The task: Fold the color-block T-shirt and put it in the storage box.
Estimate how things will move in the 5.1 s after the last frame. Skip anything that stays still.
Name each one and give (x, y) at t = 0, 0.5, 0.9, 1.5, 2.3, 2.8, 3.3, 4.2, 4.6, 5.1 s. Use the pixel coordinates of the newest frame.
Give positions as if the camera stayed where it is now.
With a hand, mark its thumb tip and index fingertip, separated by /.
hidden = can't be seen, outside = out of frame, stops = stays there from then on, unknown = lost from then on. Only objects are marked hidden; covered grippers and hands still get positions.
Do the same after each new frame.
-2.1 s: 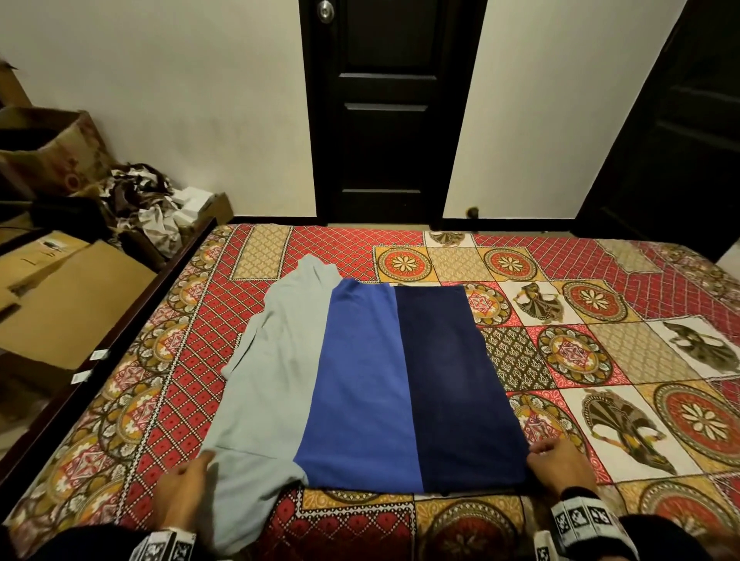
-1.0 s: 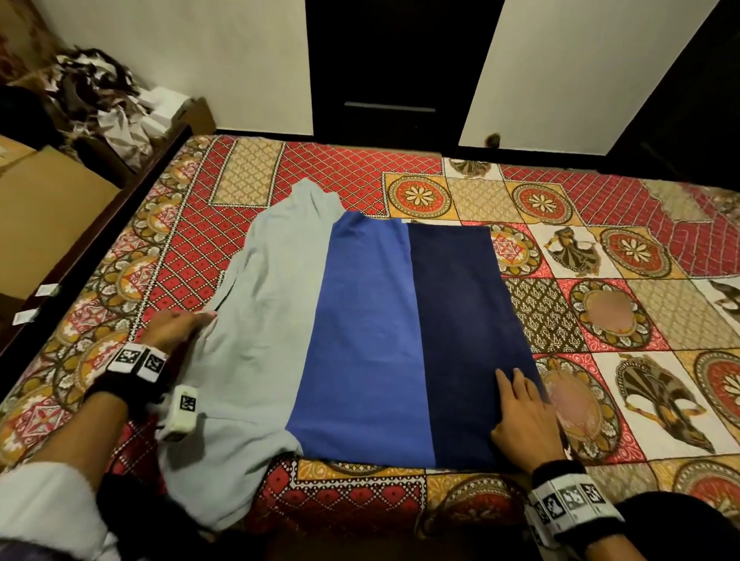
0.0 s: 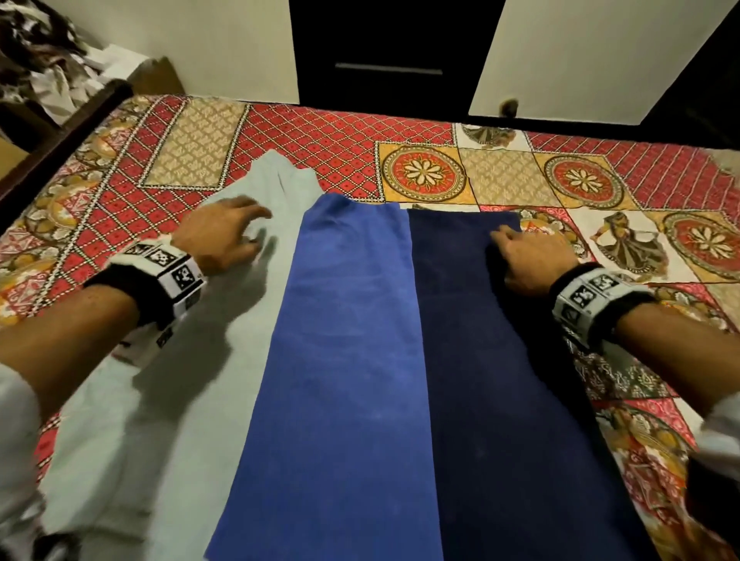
blue and grey color-block T-shirt: (347, 393) (358, 359) (344, 362) (345, 453) (332, 476) (335, 482) (335, 480) (311, 513) (317, 511) (326, 454)
left hand: (271, 239)/(268, 217) (315, 207)/(313, 195) (282, 217)/(266, 198) (117, 452)/(185, 408) outside/(177, 519) (99, 545)/(103, 554) (105, 471)/(90, 467) (81, 494)/(72, 492) (57, 504)/(13, 530) (40, 484)/(29, 487)
right hand: (506, 271)/(503, 241) (522, 227)/(517, 217) (538, 224)/(528, 215) (678, 458)/(666, 448) outside outside outside outside outside (79, 379)/(125, 343)

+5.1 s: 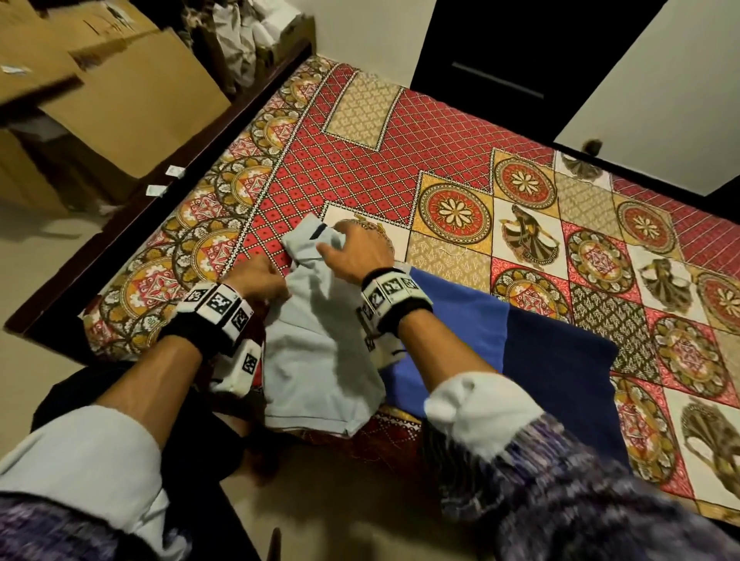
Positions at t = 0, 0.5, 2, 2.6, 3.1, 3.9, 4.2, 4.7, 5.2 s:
blue and grey color-block T-shirt: (445, 335) (446, 328) (437, 352) (437, 352) (438, 351) (453, 337) (454, 341) (448, 344) (452, 349)
left hand: (283, 298)/(278, 298) (283, 302)/(275, 296) (393, 293)/(390, 250) (329, 286)/(334, 276) (318, 278)/(325, 281) (339, 257)/(322, 268) (347, 259)/(346, 258) (322, 260)/(327, 253) (348, 289)/(349, 280)
right hand: (322, 245)/(337, 235) (287, 233)/(318, 242) (577, 387)/(593, 334) (556, 420)/(562, 378) (356, 416)/(338, 404) (418, 346)/(446, 340) (407, 356)/(431, 336) (409, 370)/(407, 365) (375, 344)/(395, 316)

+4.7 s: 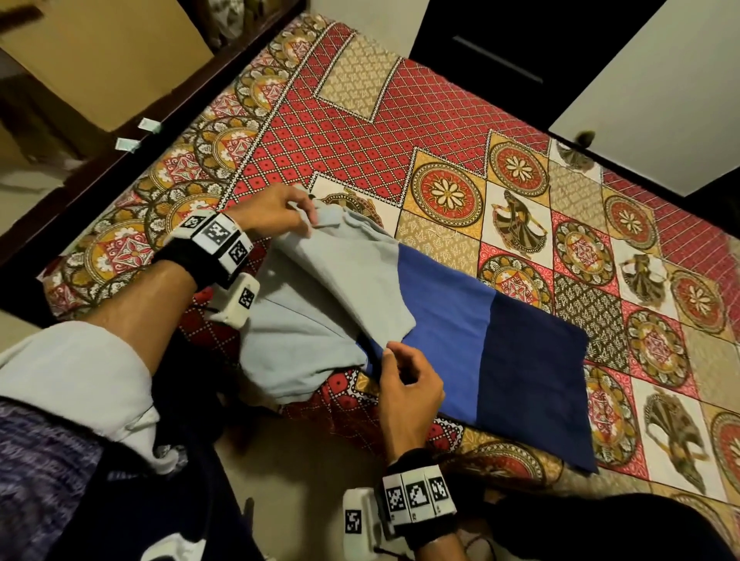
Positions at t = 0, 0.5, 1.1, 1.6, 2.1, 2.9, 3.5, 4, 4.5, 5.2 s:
blue and grey color-block T-shirt: (434, 326) (437, 332) (430, 334) (439, 335) (438, 333) (441, 319) (437, 330) (440, 330) (418, 328) (435, 324)
left hand: (308, 233)/(313, 226) (334, 265)/(336, 256) (319, 267)/(323, 260) (335, 244)/(317, 268) (314, 257)/(313, 259) (366, 250)/(360, 252) (362, 278)/(360, 266) (379, 286)/(361, 263) (414, 349)/(397, 306) (445, 336)/(426, 306)
right hand: (392, 351)/(390, 346) (360, 323)/(382, 296) (316, 398)/(301, 358) (370, 310)/(390, 304) (380, 324)/(384, 317) (408, 325)/(406, 315) (366, 367)/(370, 352) (360, 362)/(380, 330) (566, 398)/(579, 417) (580, 365)/(582, 351)

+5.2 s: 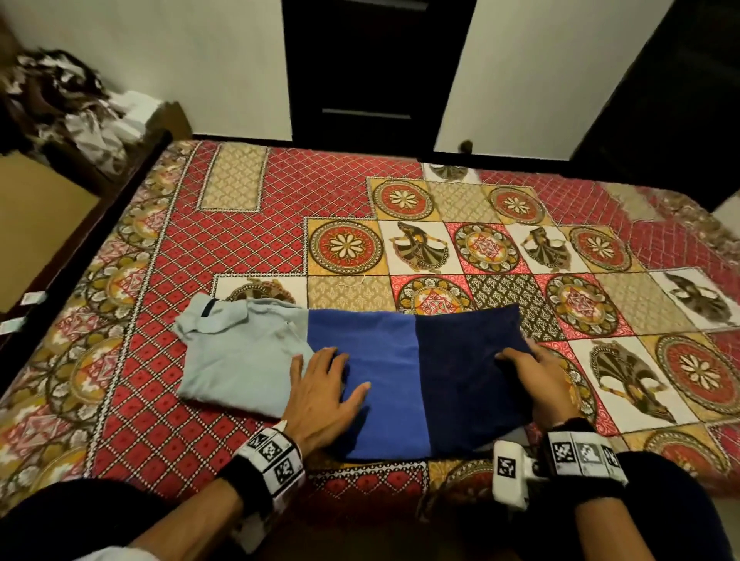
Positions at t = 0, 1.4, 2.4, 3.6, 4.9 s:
blue and grey color-block T-shirt: (364, 372) (269, 365) (278, 377) (273, 374) outside
left hand: (367, 384)/(350, 359) (209, 350)/(196, 349) (262, 346)/(248, 306) (205, 348)/(205, 354) outside
right hand: (497, 356)/(494, 342) (293, 417)/(314, 376) (320, 334)/(342, 306) (318, 369)/(326, 357) outside

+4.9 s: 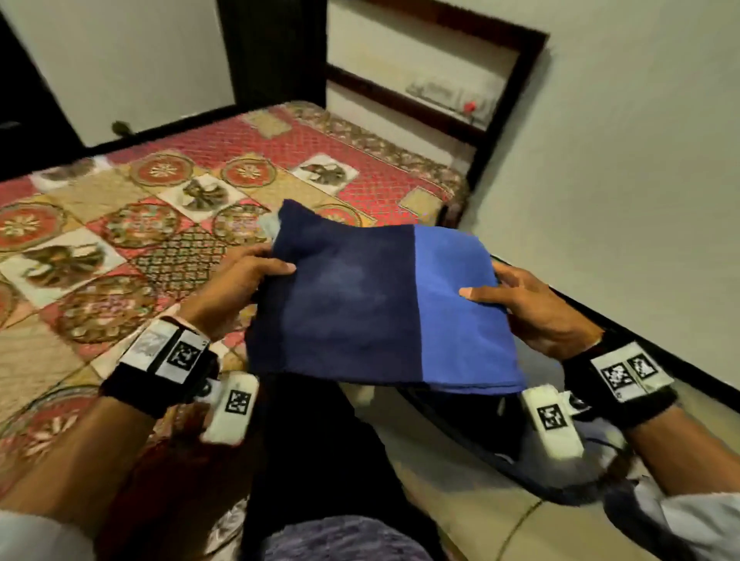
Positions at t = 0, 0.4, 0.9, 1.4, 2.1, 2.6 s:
blue and grey color-block T-shirt: (382, 303) (504, 369) (477, 393) (458, 404) (451, 408) (449, 405)
left hand: (295, 273)/(301, 261) (442, 315)/(441, 312) (436, 337)/(429, 332) (424, 356)/(416, 347) (439, 369)/(427, 349) (447, 359)/(430, 357)
right hand: (460, 293)/(451, 262) (574, 377)/(570, 352) (527, 398)/(529, 385) (500, 424)/(508, 432) (466, 396)/(500, 403) (471, 387)/(485, 403)

